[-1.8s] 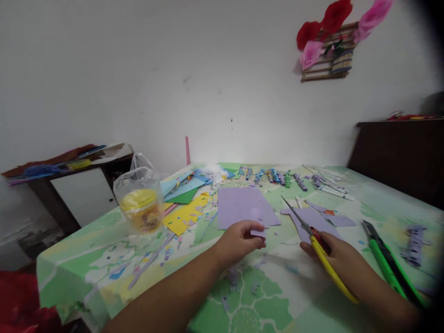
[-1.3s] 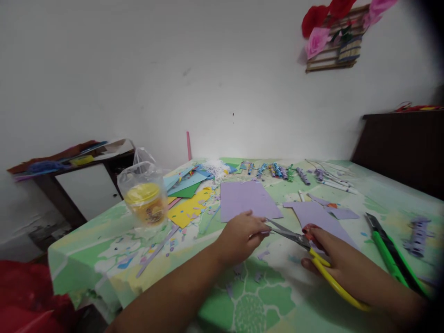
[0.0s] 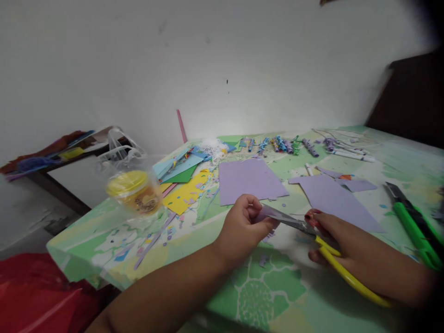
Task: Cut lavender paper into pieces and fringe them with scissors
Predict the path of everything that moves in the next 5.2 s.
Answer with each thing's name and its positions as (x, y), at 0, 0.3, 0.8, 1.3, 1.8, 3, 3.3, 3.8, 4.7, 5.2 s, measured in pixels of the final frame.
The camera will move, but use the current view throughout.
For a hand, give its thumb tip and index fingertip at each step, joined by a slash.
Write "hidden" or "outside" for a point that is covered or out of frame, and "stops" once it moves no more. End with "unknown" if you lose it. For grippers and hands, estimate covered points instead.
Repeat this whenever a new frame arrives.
left hand: (280, 220)/(259, 210) (278, 220)/(256, 212) (275, 229)/(256, 214) (275, 228)/(254, 215) (272, 227)/(251, 212) (274, 220)/(250, 211) (269, 218)/(245, 211) (274, 221)/(248, 215) (278, 222)/(257, 209) (276, 226)/(277, 228)
right hand: (307, 251)/(305, 230) (308, 252)/(302, 228) (310, 255)/(302, 232) (308, 257)/(299, 226) (308, 256)/(302, 234) (310, 251)/(308, 232) (311, 251)/(307, 235) (309, 254)/(305, 232) (313, 253)/(311, 238) (315, 252)/(313, 234)

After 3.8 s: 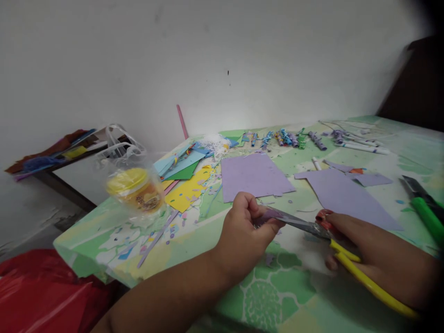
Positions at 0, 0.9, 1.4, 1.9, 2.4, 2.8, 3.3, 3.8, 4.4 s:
small lavender paper piece: (268, 216) (266, 216) (268, 217) (270, 217) (273, 220) stops
left hand: (282, 220)/(254, 213) (286, 221)/(263, 206) (285, 225)/(285, 227) (285, 228)/(284, 230) (283, 227)/(289, 224) (283, 230)/(289, 228) (286, 230)/(288, 230) (285, 232)/(290, 237) (282, 230)/(288, 234)
right hand: (320, 253)/(315, 230) (324, 252)/(321, 236) (325, 251)/(323, 232) (326, 250)/(320, 227) (327, 257)/(318, 228) (325, 256)/(317, 230) (328, 252)/(322, 229) (329, 252)/(323, 229) (328, 256)/(319, 233)

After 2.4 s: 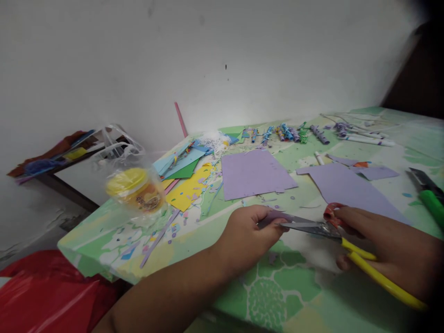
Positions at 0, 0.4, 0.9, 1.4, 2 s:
left hand: (287, 225)/(292, 221) (286, 228)/(293, 226) (289, 228)/(292, 228) (288, 230)/(293, 234) (286, 228)/(292, 232)

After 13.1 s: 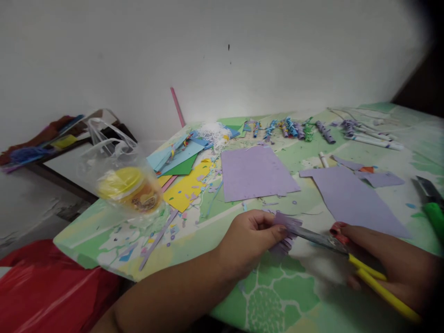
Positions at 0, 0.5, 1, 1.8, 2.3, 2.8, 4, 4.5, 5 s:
red and yellow scissors: (350, 255) (351, 259) (354, 257) (356, 256) hidden hidden (402, 244) hidden hidden
small lavender paper piece: (286, 232) (289, 237) (290, 239) (289, 244) (290, 246) (291, 249) (267, 213) (267, 213) (259, 205)
left hand: (298, 228)/(288, 230) (301, 235)/(294, 238) (305, 237)/(297, 238) (304, 241)/(297, 238) (299, 239)/(294, 238) (300, 244)/(296, 242) (271, 210)/(269, 203) (244, 191)/(265, 192) (245, 190)/(261, 196)

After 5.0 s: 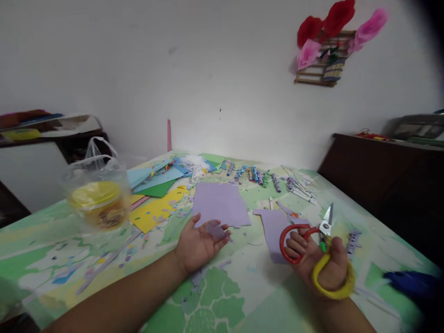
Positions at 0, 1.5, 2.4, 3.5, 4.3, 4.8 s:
red and yellow scissors: hidden (350, 247) (344, 250) (325, 245) (288, 247) (265, 249)
small lavender paper piece: (214, 229) (301, 212) (276, 227) (276, 227) (276, 227) hidden
lavender paper sheet with a protruding tab: (277, 232) (277, 232) (285, 233) (259, 170) (266, 132) hidden
left hand: (207, 217)/(217, 223) (305, 203)/(306, 200) (274, 210)/(273, 206) (253, 192)/(250, 194) (261, 181)/(252, 188) (266, 185)/(254, 191)

